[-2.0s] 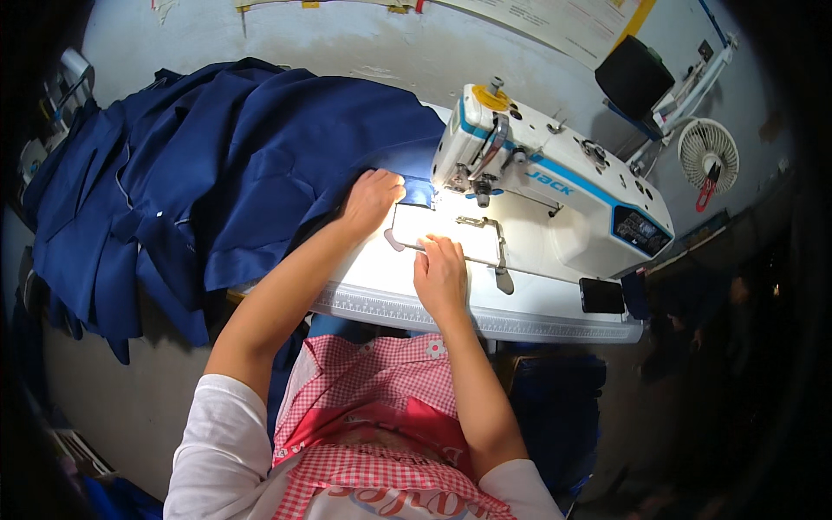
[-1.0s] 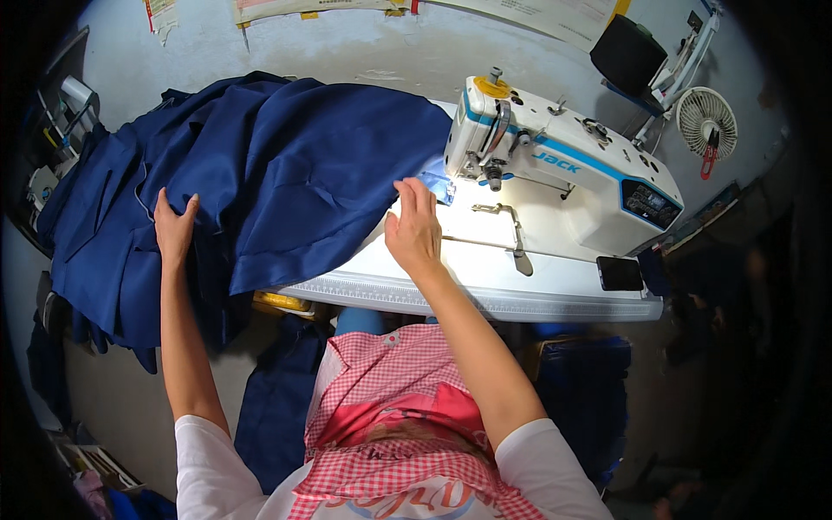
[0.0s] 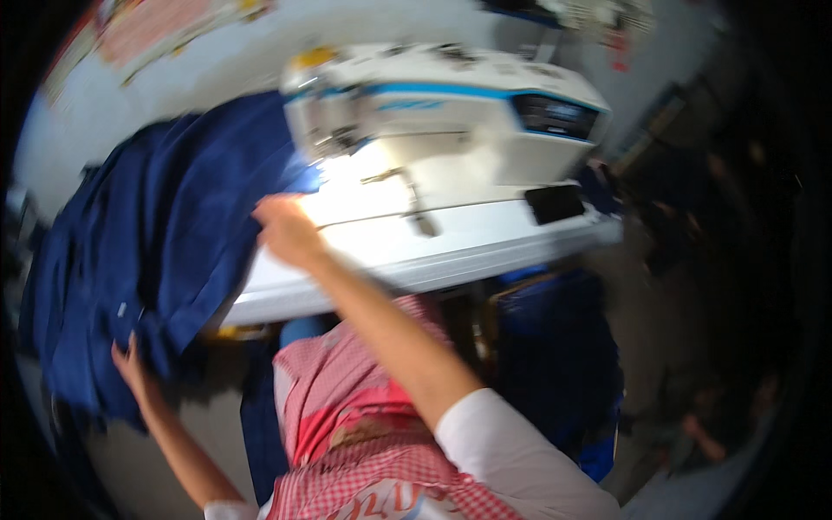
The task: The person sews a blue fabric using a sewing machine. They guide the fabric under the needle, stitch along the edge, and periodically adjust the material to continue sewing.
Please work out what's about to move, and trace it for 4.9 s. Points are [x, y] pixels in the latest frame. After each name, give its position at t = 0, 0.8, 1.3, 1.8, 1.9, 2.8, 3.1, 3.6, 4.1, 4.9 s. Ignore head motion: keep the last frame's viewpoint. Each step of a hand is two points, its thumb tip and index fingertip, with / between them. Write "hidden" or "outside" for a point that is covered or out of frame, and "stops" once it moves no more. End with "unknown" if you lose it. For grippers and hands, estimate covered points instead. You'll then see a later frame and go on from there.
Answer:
navy blue garment with white tag: [195, 227] [163, 214] [171, 203] [183, 211] [189, 212] [161, 236] [162, 237] [153, 340] outside hidden
left hand: [130, 329]/[121, 328] [145, 328]/[126, 310] [128, 333]/[116, 325] [152, 333]/[155, 324] [159, 331]/[161, 322] [155, 326]/[159, 316] [135, 311]/[140, 303] [124, 480]/[124, 478] unknown
right hand: [267, 229]/[262, 212] [255, 232]/[250, 213] [254, 230]/[250, 211] [261, 231]/[256, 218] [276, 229]/[268, 211] [290, 215]/[279, 198] [291, 215]/[281, 198] [289, 211]/[278, 195] [287, 211]/[282, 206] [307, 221]/[301, 221]

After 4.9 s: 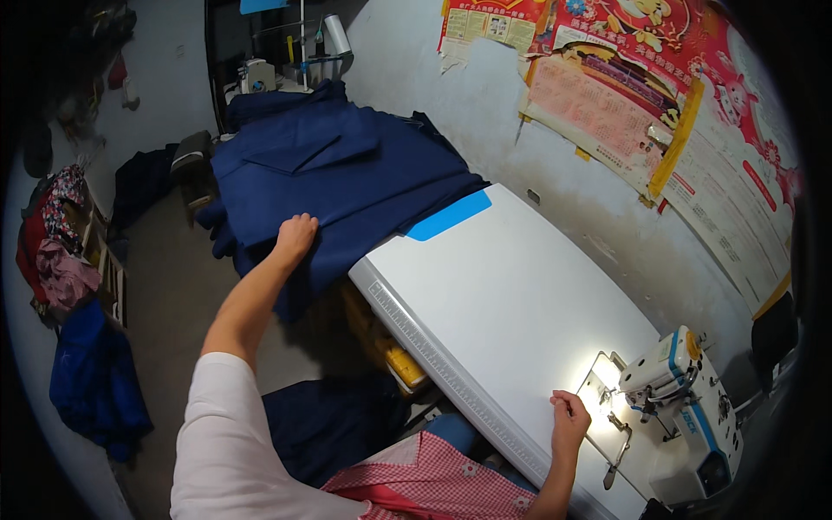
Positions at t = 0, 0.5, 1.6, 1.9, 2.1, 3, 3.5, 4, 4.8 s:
large navy blue garment panel: [331, 175] [329, 196] [430, 315] [465, 339] [497, 361] [573, 422] [548, 404] [570, 393] [545, 394]
left hand: [311, 228]/[311, 227] [364, 284]/[374, 277] [426, 326]/[426, 319] [572, 419]/[568, 408] [555, 432]/[562, 419] [472, 339]/[473, 318] [461, 291]/[459, 287] [572, 326]/[573, 322] [491, 315]/[501, 304]
right hand: [561, 401]/[557, 396] [559, 401]/[556, 395] [538, 392]/[538, 393] [556, 432]/[555, 411] [566, 439]/[576, 421] [632, 493]/[635, 484] [586, 445]/[589, 438] [582, 436]/[604, 422] [581, 430]/[605, 424]

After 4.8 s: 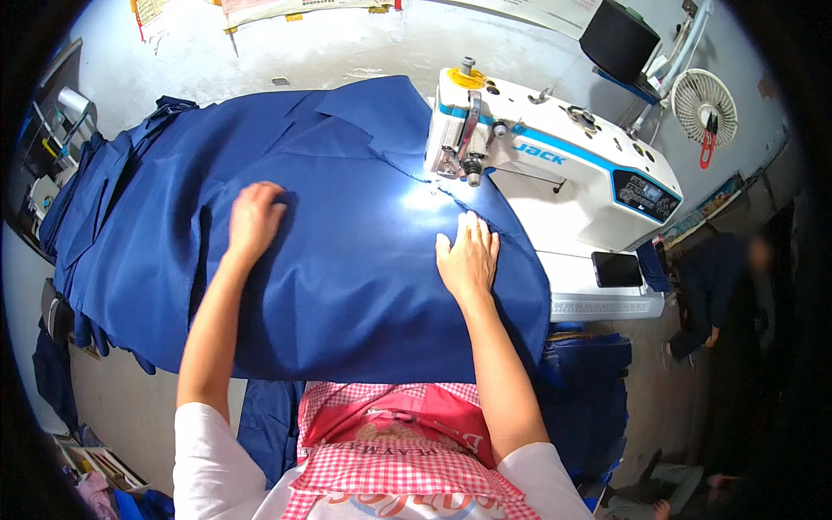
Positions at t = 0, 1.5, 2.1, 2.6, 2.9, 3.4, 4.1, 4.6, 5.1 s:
large navy blue garment panel: [331, 234] [302, 233] [302, 233] [302, 233] [302, 233] [302, 233] [302, 233] [320, 208] [314, 213]
small navy blue pocket piece: hidden [574, 397] [561, 365] [433, 294] [454, 334] [422, 297] [376, 264] [383, 261] [387, 264]
left hand: [276, 204]/[275, 189] [431, 357]/[432, 366] outside [509, 519]/[498, 509] [461, 274]/[452, 260] [414, 265]/[423, 250] [407, 194]/[405, 192] [424, 200]/[420, 195] [420, 229]/[425, 210]
right hand: [444, 236]/[468, 214] [558, 421]/[558, 423] [577, 348]/[582, 331] [457, 242]/[459, 233] [450, 246]/[454, 241] [457, 282]/[462, 280] [421, 256]/[430, 262] [423, 247]/[433, 255] [462, 206]/[474, 207]

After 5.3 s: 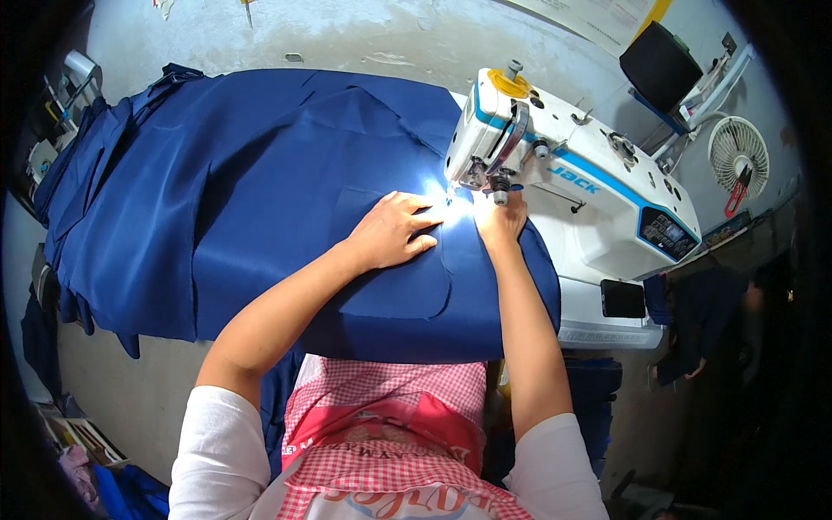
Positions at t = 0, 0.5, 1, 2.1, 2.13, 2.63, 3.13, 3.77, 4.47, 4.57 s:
large navy blue garment panel: [318, 211] [324, 201] [326, 203] [317, 238] [317, 237] [322, 213] [331, 194] [341, 188] [345, 195] [347, 201]
small navy blue pocket piece: [390, 266] [390, 266] [391, 264] [387, 246] [388, 245] [389, 227] [395, 201] [401, 163] [398, 166] [396, 171]
left hand: [429, 241]/[440, 218] [431, 246]/[447, 220] [432, 238]/[448, 218] [427, 289]/[434, 280] [426, 288]/[433, 281] [414, 295]/[431, 282] [416, 260]/[432, 249] [424, 207]/[426, 199] [417, 231]/[421, 214] [429, 245]/[428, 220]
right hand: [474, 191]/[486, 197] [493, 199]/[503, 197] [497, 206]/[502, 199] [443, 271]/[441, 268] [443, 271]/[441, 268] [450, 287]/[441, 273] [454, 256]/[443, 240] [432, 205]/[431, 199] [530, 239]/[531, 227] [537, 213]/[540, 203]

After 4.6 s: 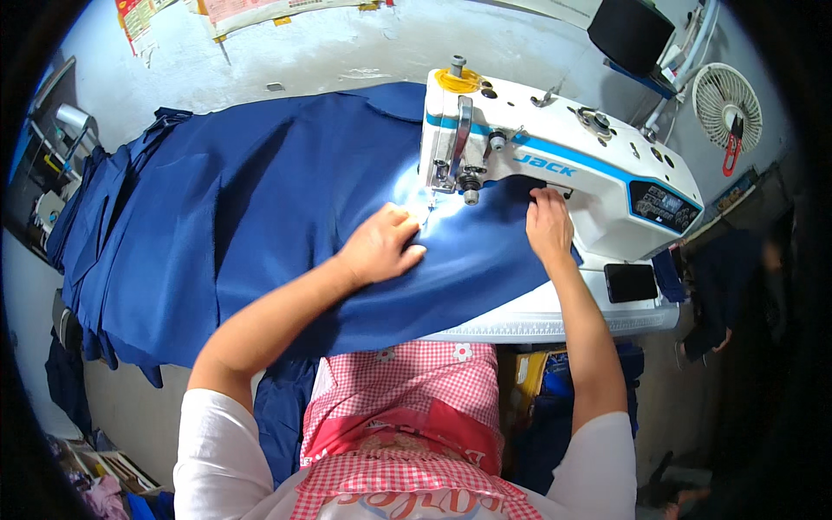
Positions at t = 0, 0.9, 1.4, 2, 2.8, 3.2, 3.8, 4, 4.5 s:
large navy blue garment panel: [325, 221] [324, 219] [317, 228] [314, 239] [344, 284] [340, 290] [318, 290] [315, 294] [328, 286]
small navy blue pocket piece: [380, 185] [386, 194] [387, 194] [390, 203] [416, 220] [408, 241] [379, 232] [381, 236] [388, 233]
left hand: [420, 253]/[417, 228] [434, 233]/[425, 220] [431, 234]/[424, 215] [451, 237]/[434, 228] [379, 206]/[365, 179] [337, 288]/[311, 255] [285, 235]/[271, 215] [273, 242]/[260, 228] [342, 202]/[340, 182]
right hand: [531, 205]/[532, 195] [378, 340]/[366, 319] [403, 327]/[398, 331] [513, 332]/[513, 332] [513, 382]/[501, 369] [536, 429]/[540, 413] [403, 313]/[397, 308] [418, 299]/[415, 294] [440, 285]/[436, 271]

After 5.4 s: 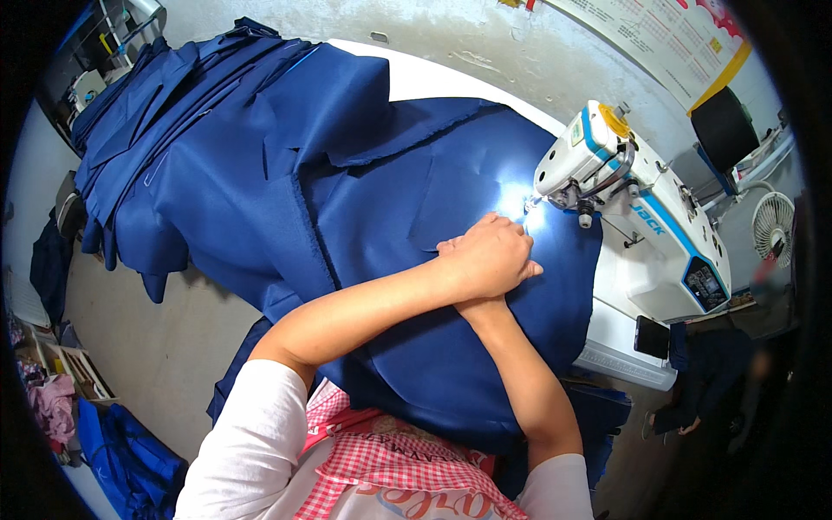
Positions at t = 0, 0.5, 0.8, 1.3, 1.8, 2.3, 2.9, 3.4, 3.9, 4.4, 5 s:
large navy blue garment panel: [370, 240] [376, 233] [377, 245] [384, 228] [393, 243] [396, 249] [401, 245] [405, 237] [411, 227] stops
small navy blue pocket piece: [471, 205] [475, 196] [476, 218] [476, 220] [468, 211] [467, 214] [469, 212] [471, 211] [473, 196] [479, 174] [482, 162]
left hand: [532, 269]/[523, 247] [514, 241]/[508, 220] [436, 164]/[442, 138] [498, 207]/[500, 201] [505, 227]/[515, 220] [499, 269]/[503, 257] [493, 266]/[510, 258] [488, 270]/[497, 264] [497, 256]/[508, 246] [501, 228]/[509, 221] [507, 209]/[511, 201]
right hand: [438, 253]/[445, 232] [433, 236]/[437, 223] [419, 233]/[419, 230] [424, 239]/[420, 234] [512, 252]/[515, 246] [519, 272]/[517, 252] [516, 254]/[513, 251] [512, 271]/[510, 261] [520, 252]/[515, 241] [531, 235]/[525, 225] [514, 211]/[513, 205]

